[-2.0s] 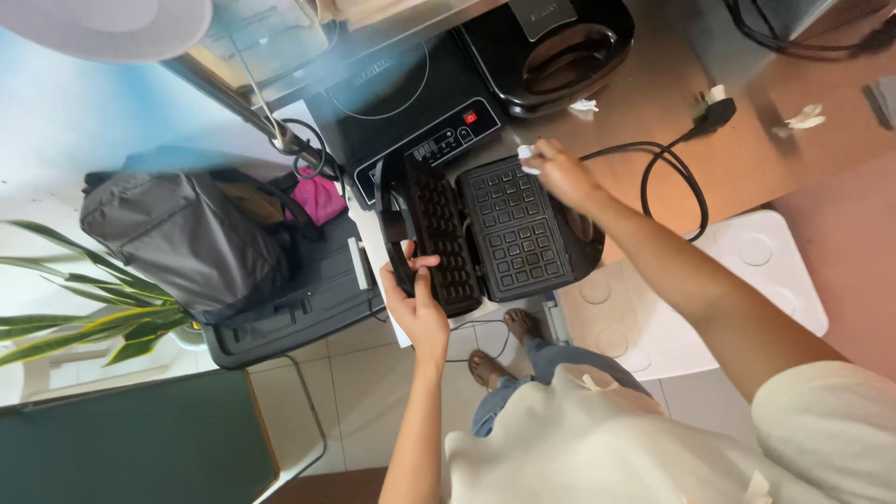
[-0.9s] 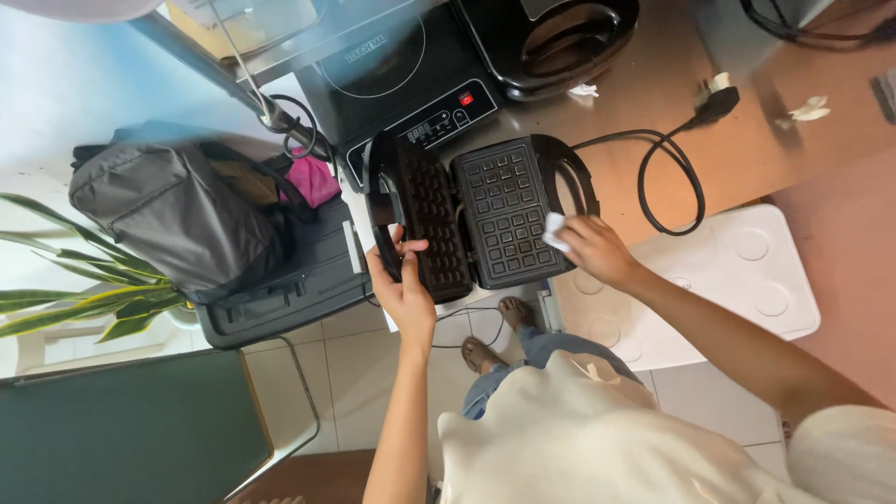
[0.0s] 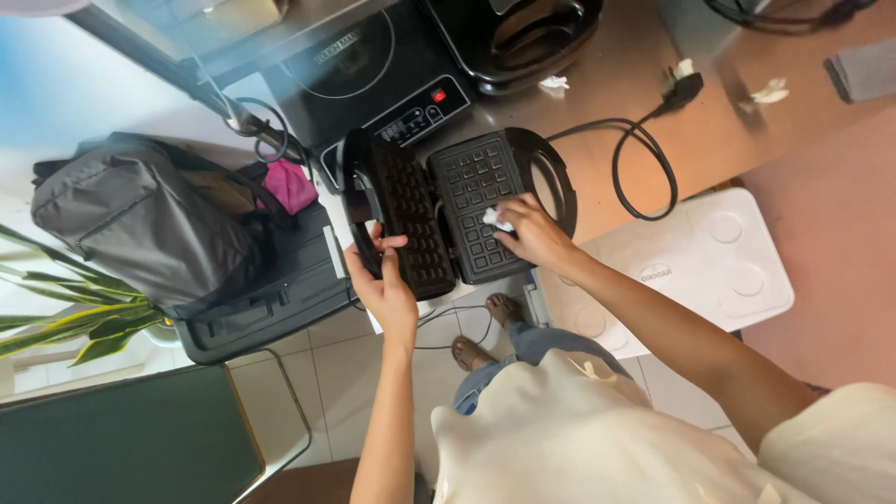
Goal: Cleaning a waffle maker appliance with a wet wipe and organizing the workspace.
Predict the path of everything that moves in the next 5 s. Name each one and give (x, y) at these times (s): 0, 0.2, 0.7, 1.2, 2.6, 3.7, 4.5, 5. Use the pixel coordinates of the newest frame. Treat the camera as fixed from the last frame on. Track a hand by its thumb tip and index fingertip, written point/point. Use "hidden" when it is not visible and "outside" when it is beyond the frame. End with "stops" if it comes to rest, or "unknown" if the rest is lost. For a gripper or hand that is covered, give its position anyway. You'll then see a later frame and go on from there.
white wet wipe: (496, 220) (503, 216) (514, 235) (504, 208) (525, 236) hidden (529, 247) (522, 265)
right hand: (506, 231)/(500, 223) (507, 220)/(497, 206) (521, 238)/(522, 240) (513, 215)/(513, 215) (530, 229)/(535, 227) (535, 256)/(532, 249) (533, 263)/(525, 255) (532, 274)/(524, 259)

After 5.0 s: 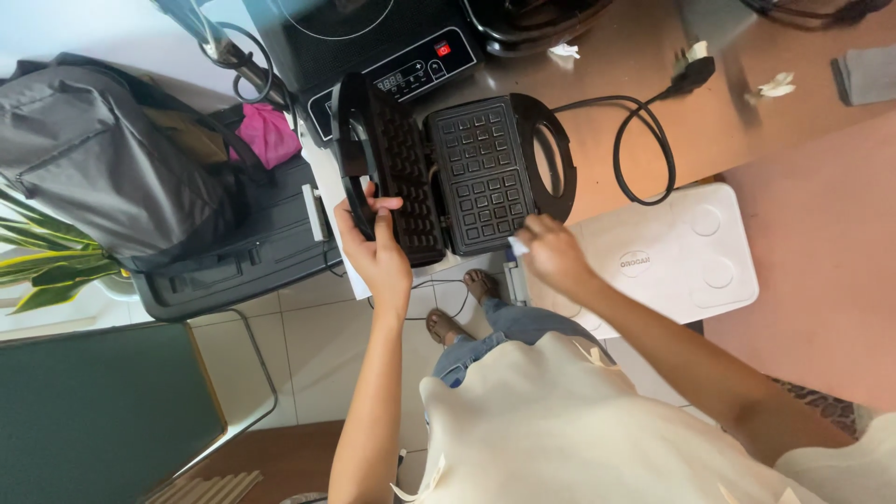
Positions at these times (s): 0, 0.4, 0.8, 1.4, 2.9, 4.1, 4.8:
black waffle maker: (442, 172) (442, 175) (441, 175) (441, 179) (438, 185) (453, 174) (498, 165)
white wet wipe: (518, 245) (528, 221) (488, 230) (451, 210) (430, 126) (553, 220) (556, 170)
left hand: (378, 208)/(372, 197) (379, 209)/(372, 202) (378, 210)/(374, 201) (381, 211)/(373, 200) (378, 222)/(372, 210) (385, 205)/(381, 202) (547, 201)/(533, 169)
right hand: (528, 255)/(520, 239) (515, 217)/(515, 212) (481, 236)/(466, 227) (467, 224)/(458, 215) (447, 130)/(433, 130) (558, 219)/(550, 212) (565, 128)/(527, 154)

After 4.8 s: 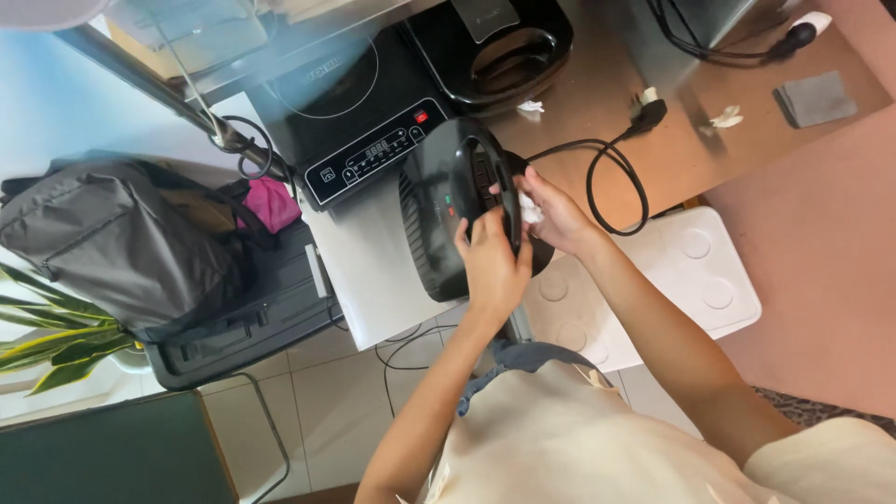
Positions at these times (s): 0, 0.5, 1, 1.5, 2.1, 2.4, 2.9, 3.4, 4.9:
black waffle maker: (469, 210) (476, 218) (481, 224) stops
white wet wipe: (529, 209) (558, 189) (536, 178) (518, 246) (443, 208) (400, 187) (439, 255) (434, 259) (476, 258)
left hand: (522, 237)/(506, 209) (547, 266)/(540, 235) (517, 269)/(500, 228) (474, 259)/(479, 225) (424, 254)/(401, 232) (422, 252)/(408, 231) (418, 250)/(404, 231) (404, 247)/(410, 225) (425, 249)/(410, 228)
right hand: (532, 171)/(501, 196) (542, 183)/(545, 189) (540, 175)/(538, 167) (535, 260)/(516, 246) (451, 258)/(438, 218) (406, 229)/(410, 183) (459, 294)/(443, 249) (461, 304)/(436, 262) (474, 316)/(478, 264)

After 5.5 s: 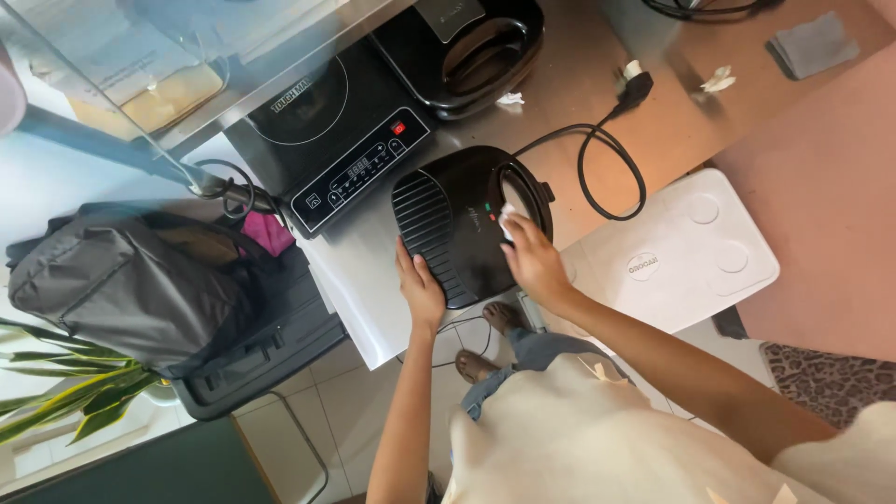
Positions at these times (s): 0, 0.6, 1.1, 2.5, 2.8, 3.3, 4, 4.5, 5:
black waffle maker: (470, 225) (470, 225) (470, 225) (470, 225) (483, 231) (479, 228) (429, 221) (402, 239) (386, 243)
white wet wipe: (508, 220) (522, 165) (520, 143) (545, 180) (551, 196) (565, 210) (529, 192) (503, 200) (452, 245)
left hand: (416, 256)/(400, 237) (493, 247)/(468, 214) (494, 246)/(470, 213) (491, 237)/(485, 209) (568, 263)/(543, 239) (556, 250)/(543, 240) (416, 224)/(424, 238) (380, 246)/(398, 261) (350, 254)/(371, 268)
right hand: (504, 247)/(507, 223) (521, 174)/(525, 152) (538, 168)/(511, 154) (552, 186)/(540, 176) (572, 202)/(556, 181) (571, 201)/(559, 203) (535, 173)/(521, 176) (505, 198)/(499, 195) (479, 259)/(445, 233)

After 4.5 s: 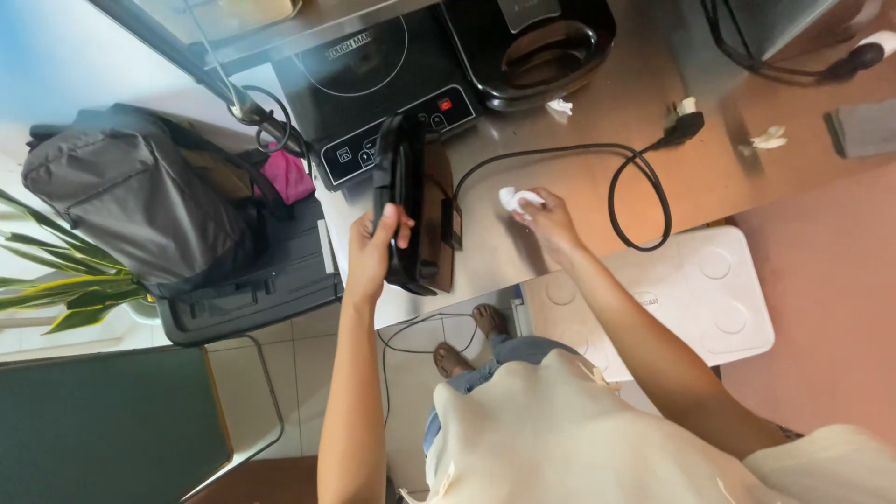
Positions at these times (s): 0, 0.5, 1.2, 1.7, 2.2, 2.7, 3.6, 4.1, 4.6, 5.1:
black waffle maker: (417, 207) (400, 208) (393, 229) (399, 243) (399, 243) (401, 242) (391, 240) (391, 237) (399, 237) (394, 224)
white wet wipe: (518, 200) (460, 229) (496, 211) (472, 208) (459, 209) (458, 210) (476, 203) (463, 201) (492, 245) (469, 252)
left hand: (396, 206)/(409, 226) (366, 206)/(382, 226) (320, 236)/(339, 248) (333, 276)/(351, 276) (329, 273)/(351, 270) (328, 269)/(349, 268) (318, 262)/(337, 265) (316, 259)/(336, 261) (324, 266)/(344, 269) (322, 252)/(345, 255)
right hand: (521, 198)/(516, 195) (482, 249)/(456, 216) (498, 212)/(495, 205) (466, 214)/(462, 204) (459, 216)/(454, 206) (462, 207)/(458, 211) (486, 203)/(467, 206) (473, 210)/(461, 196) (504, 251)/(501, 234) (478, 265)/(469, 241)

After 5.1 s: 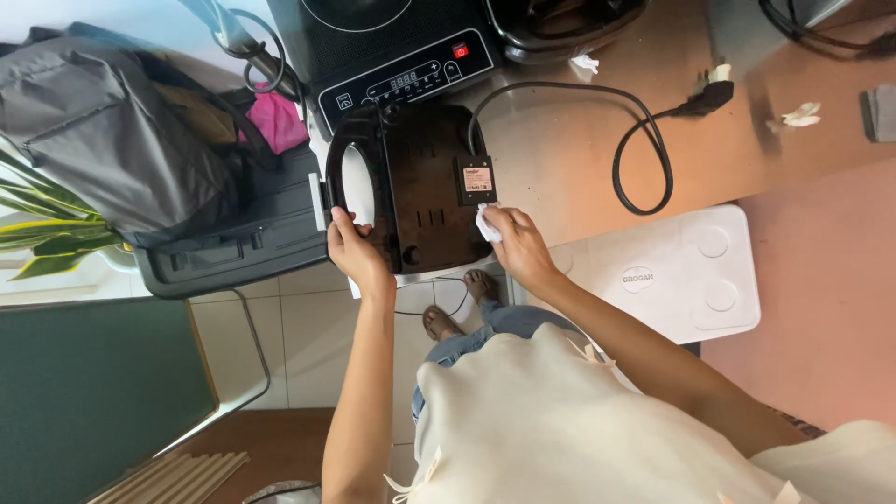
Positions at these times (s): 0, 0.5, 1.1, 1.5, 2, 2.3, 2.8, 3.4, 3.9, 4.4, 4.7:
black waffle maker: (412, 188) (415, 195) (405, 203) (408, 188) (411, 182) (420, 195) (420, 192) (417, 196) (419, 197) (427, 198) (421, 191)
white wet wipe: (487, 223) (492, 241) (488, 229) (488, 226) (523, 213) (540, 163) (503, 163) (531, 159) (529, 153) (510, 147) (506, 152)
left hand: (335, 212)/(357, 217) (333, 213)/(358, 224) (327, 223)/(352, 234) (327, 204)/(350, 219) (331, 190)/(352, 207) (333, 194)/(355, 211) (336, 188)/(356, 206) (335, 195)/(354, 212) (334, 197)/(355, 216) (343, 191)/(361, 212) (340, 188)/(359, 209)
right hand: (495, 236)/(489, 211) (509, 245)/(487, 244) (510, 233)/(487, 221) (504, 231)/(486, 219) (527, 212)/(522, 205) (538, 173)/(537, 161) (520, 172)/(499, 169) (542, 159)/(531, 151) (530, 155)/(523, 141) (501, 150)/(506, 137) (501, 153)/(506, 140)

